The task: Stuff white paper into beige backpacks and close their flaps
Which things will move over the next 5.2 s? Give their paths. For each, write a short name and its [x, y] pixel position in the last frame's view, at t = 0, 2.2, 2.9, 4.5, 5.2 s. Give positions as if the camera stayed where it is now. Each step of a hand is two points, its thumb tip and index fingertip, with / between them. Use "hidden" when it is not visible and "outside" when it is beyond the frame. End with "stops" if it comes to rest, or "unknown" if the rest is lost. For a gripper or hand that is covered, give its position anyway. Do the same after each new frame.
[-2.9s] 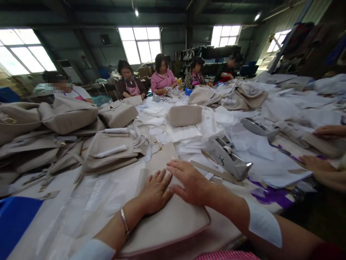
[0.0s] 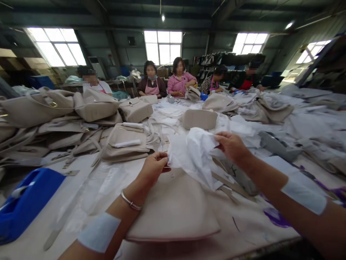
white paper sheet: [194, 153] [197, 170] [167, 193] [160, 168] [163, 172]
left hand: [172, 159]/[169, 158] [178, 174]/[175, 169] [154, 172]/[157, 168] [139, 184]/[146, 183] [148, 179]/[149, 183]

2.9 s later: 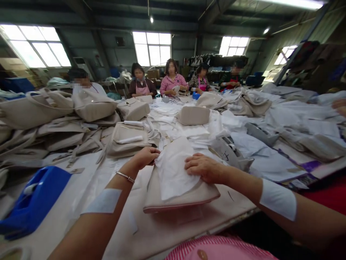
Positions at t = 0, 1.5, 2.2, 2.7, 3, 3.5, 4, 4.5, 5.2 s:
white paper sheet: [176, 168] [167, 157] [168, 159] [175, 151] [177, 167] stops
beige strap piece: [219, 162] [219, 162] [219, 162] [219, 162] [219, 162] [219, 162] [219, 162] [219, 162] [205, 161]
left hand: [161, 158]/[162, 156] [148, 169]/[154, 168] [156, 164]/[157, 167] [186, 153]/[185, 150] [178, 156]/[178, 149] [185, 166]/[185, 156] unknown
right hand: [198, 172]/[190, 177] [173, 171]/[170, 154] [173, 173]/[170, 160] [173, 176]/[171, 164] [176, 174]/[170, 165] [196, 133]/[207, 132] [186, 123]/[193, 123] [196, 157]/[199, 150] [220, 168]/[219, 168]

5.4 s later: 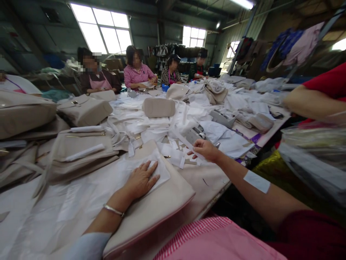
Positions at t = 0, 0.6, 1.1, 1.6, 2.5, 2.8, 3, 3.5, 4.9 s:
beige strap piece: [187, 153] [127, 152] [143, 138] [157, 146] [179, 158] [179, 158] [179, 158] [179, 158] [214, 168]
right hand: [192, 150]/[193, 149] [143, 163]/[145, 167] [153, 149]/[153, 146] [177, 149]/[175, 147] [183, 148]/[177, 144] [184, 146]/[176, 142] [173, 155]/[172, 146] [168, 138]/[170, 139] [211, 169]/[212, 170]

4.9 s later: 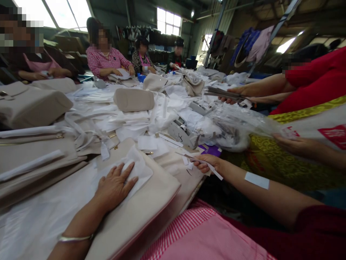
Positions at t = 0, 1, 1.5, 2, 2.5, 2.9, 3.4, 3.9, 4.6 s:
beige strap piece: [196, 160] [233, 171] [251, 189] hidden hidden hidden hidden hidden hidden
right hand: [193, 160]/[194, 161] [234, 176]/[231, 173] [250, 190]/[247, 188] [172, 176]/[168, 163] [133, 160]/[125, 150] [123, 183]/[121, 165] [129, 181]/[125, 164] unknown

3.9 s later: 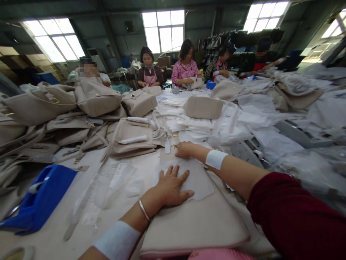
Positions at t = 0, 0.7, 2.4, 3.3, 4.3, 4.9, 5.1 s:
beige backpack: [192, 213] [192, 213] [192, 213] [185, 223] [189, 225] stops

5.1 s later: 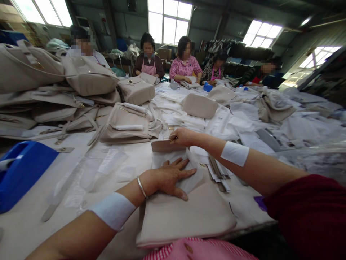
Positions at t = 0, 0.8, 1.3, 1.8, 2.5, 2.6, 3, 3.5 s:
beige backpack: [184, 202] [181, 205] [182, 204] [182, 207] [182, 206] [182, 206] [182, 209] [186, 211]
white paper sheet: [181, 170] [175, 181] [171, 188] stops
left hand: [186, 203]/[196, 170] [183, 202]/[193, 176] [165, 190]/[167, 181] [160, 185]/[155, 176] [160, 186]/[154, 175] [159, 186]/[154, 174] [160, 177]/[156, 175] [168, 180]/[157, 174]
right hand: [173, 143]/[172, 144] [172, 161]/[168, 161] [178, 167]/[179, 172] [174, 172]/[181, 179] [179, 182]/[175, 182] [179, 183]/[174, 182] [178, 188]/[175, 186] [199, 173]/[205, 158]

